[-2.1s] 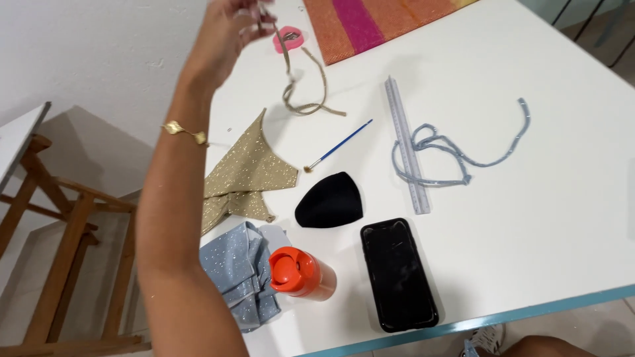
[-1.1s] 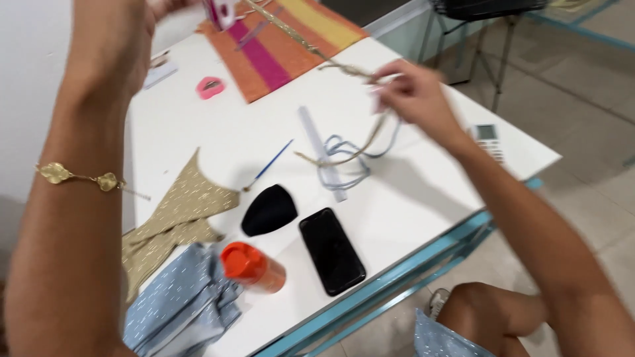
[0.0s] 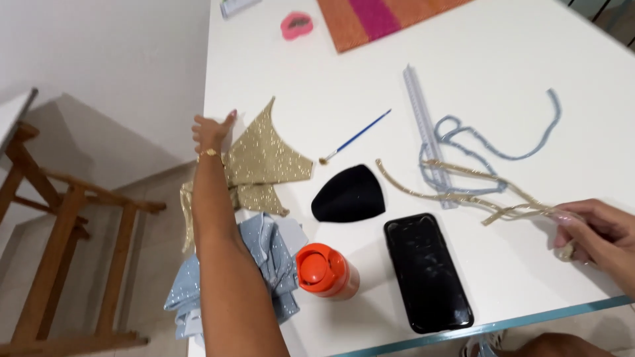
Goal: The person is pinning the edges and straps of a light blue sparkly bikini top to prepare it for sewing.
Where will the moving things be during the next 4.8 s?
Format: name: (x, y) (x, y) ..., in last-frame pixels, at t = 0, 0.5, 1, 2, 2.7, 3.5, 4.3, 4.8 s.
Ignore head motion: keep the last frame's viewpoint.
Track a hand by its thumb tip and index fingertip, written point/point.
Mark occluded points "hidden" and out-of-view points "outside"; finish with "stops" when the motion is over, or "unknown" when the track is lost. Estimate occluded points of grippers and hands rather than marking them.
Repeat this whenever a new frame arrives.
gold glitter strap: (491, 201) (496, 205) (499, 205) (506, 204) (593, 211) outside outside outside
left hand: (235, 111)/(193, 118) (226, 111)/(201, 125) (210, 127)/(204, 135) (210, 129)/(203, 134) (434, 211)/(445, 212) outside outside outside
right hand: (564, 218)/(548, 213) (570, 219)/(563, 215) (574, 220)/(562, 216) (575, 213)/(570, 211) outside outside outside outside

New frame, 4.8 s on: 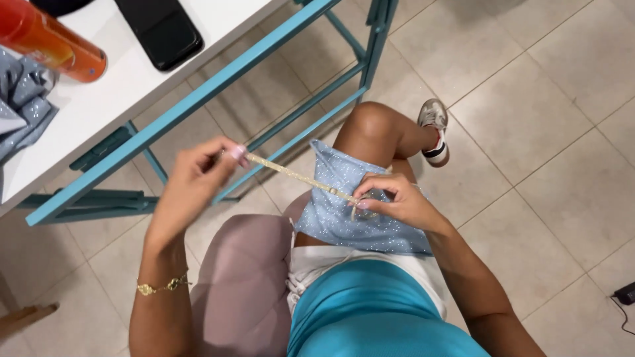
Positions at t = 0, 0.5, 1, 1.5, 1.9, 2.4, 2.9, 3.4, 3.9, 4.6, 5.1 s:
gold glitter strap: (317, 184) (282, 187) (276, 209) (325, 225) (361, 234) (363, 245) (361, 251) (366, 252) (375, 256) (416, 233) (444, 223)
small metal strap slider: (332, 189) (305, 205) (294, 232) hidden hidden hidden hidden hidden hidden hidden hidden
left hand: (245, 159)/(253, 164) (207, 127)/(207, 133) (214, 127)/(203, 138) (311, 198)/(313, 191) (343, 247)/(338, 259) (335, 263)/(323, 258) (340, 246)/(325, 242) (334, 238)/(323, 240) (308, 224)/(299, 228) (289, 190)/(281, 191) (309, 169)/(301, 167)
right hand: (357, 204)/(354, 205) (330, 226)/(330, 224) (317, 258)/(319, 257) (328, 221)/(331, 224) (359, 252)/(360, 256) (358, 265)/(361, 269) (368, 258)/(371, 264) (377, 261)/(381, 267) (403, 277)/(406, 282) (507, 279)/(502, 284) (551, 279)/(544, 279)

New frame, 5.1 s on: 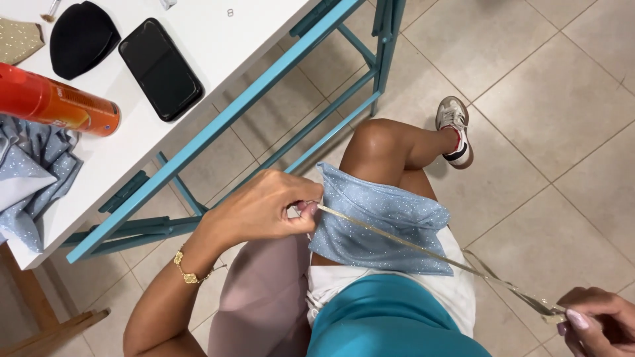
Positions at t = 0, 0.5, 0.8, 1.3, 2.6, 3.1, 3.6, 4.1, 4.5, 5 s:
gold glitter strap: (446, 261) (549, 288) (461, 266) (401, 276) (361, 207) (368, 215) (382, 222) (375, 210) (352, 201) (352, 197)
left hand: (302, 212)/(291, 214) (249, 110)/(252, 115) (201, 17)/(204, 12) (333, 165)/(331, 167) (310, 168)/(315, 156) (361, 213)/(373, 210) (342, 191)/(352, 188) (342, 191)/(348, 187) (340, 191)/(345, 189) (342, 196)/(345, 185)
right hand: (574, 315)/(566, 315) (577, 293)/(561, 293) (469, 284)/(464, 284) (411, 289)/(409, 289) (387, 227)/(386, 226) (394, 248)/(393, 245) (416, 260)/(414, 257) (383, 223)/(386, 208) (357, 204)/(361, 202) (356, 200)/(357, 195)

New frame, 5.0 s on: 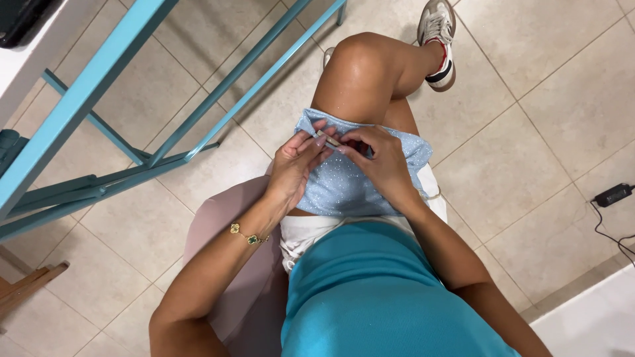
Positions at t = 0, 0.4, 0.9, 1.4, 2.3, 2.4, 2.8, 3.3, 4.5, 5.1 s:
gold glitter strap: (332, 142) (328, 140) (331, 143) (341, 147) (356, 152) (358, 152) (362, 154) (363, 157) (372, 162) (368, 158)
left hand: (320, 140)/(321, 125) (321, 138)/(325, 133) (315, 133)/(322, 128) (310, 131)/(317, 121) (304, 128)/(310, 120) (303, 128)/(309, 119) (303, 127)/(308, 123) (302, 128)/(307, 123) (296, 123)/(300, 116) (295, 123)/(299, 114)
right hand: (338, 146)/(340, 139) (332, 143)/(333, 138) (339, 151)/(337, 149) (355, 164)/(353, 154) (378, 170)/(375, 166) (385, 173)/(379, 169) (396, 179)/(389, 174) (402, 182)/(396, 174) (418, 187)/(406, 181) (413, 185)/(402, 182)

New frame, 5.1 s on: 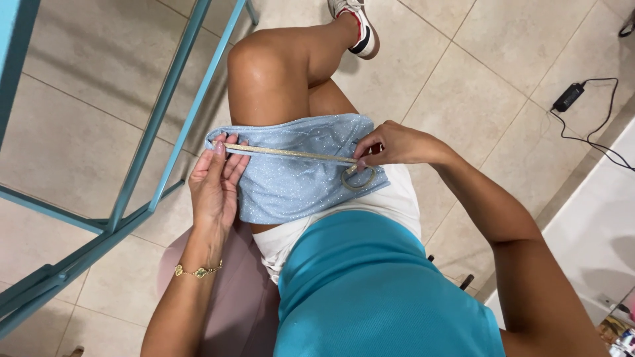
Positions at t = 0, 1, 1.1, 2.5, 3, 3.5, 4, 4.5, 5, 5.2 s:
light blue sparkly bikini top: (298, 172) (298, 172) (298, 172) (298, 172) (279, 170) (276, 156) (315, 168) (320, 163) (317, 161) (322, 163)
left hand: (221, 147)/(224, 136) (336, 191)/(334, 184) (336, 191)/(333, 186) (246, 247)/(250, 246) (209, 193)/(208, 194) (209, 203)/(212, 198) (261, 200)/(258, 196) (281, 199)/(285, 199) (207, 209)/(201, 214) (178, 207)/(184, 206)
right hand: (360, 165)/(350, 165) (344, 181)/(338, 177) (343, 182)/(337, 178) unknown

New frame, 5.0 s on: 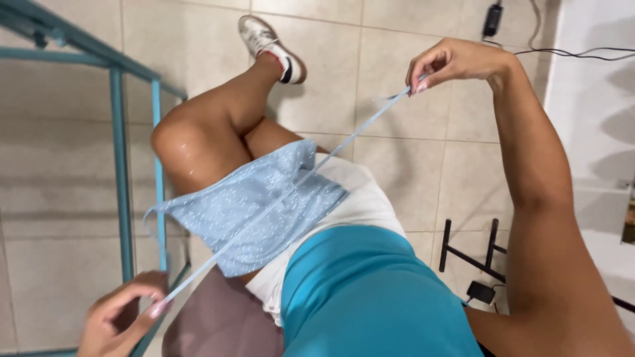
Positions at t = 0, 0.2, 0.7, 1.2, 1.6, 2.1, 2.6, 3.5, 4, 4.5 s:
light blue sparkly bikini top: (253, 208) (258, 206) (266, 205) (250, 212) (244, 197) (242, 202) (227, 202) (220, 201) stops
small metal strap slider: hidden hidden hidden hidden hidden hidden (220, 221) (215, 229) (206, 228) (202, 229)
left hand: (164, 303)/(162, 309) (141, 312)/(147, 308) (207, 303)/(205, 305) (243, 258)/(230, 217) (246, 229)/(247, 220) (226, 221)/(221, 218) (209, 228)/(205, 224) (210, 232)/(209, 229) stops
right hand: (417, 91)/(414, 93) (457, 69)/(451, 70) (463, 37)/(471, 48) (257, 232)/(254, 235) (262, 213)/(258, 214) (251, 203)/(248, 199) (238, 212)/(235, 206) (222, 221)/(220, 218) (219, 223)/(212, 218) (214, 223)/(224, 212)

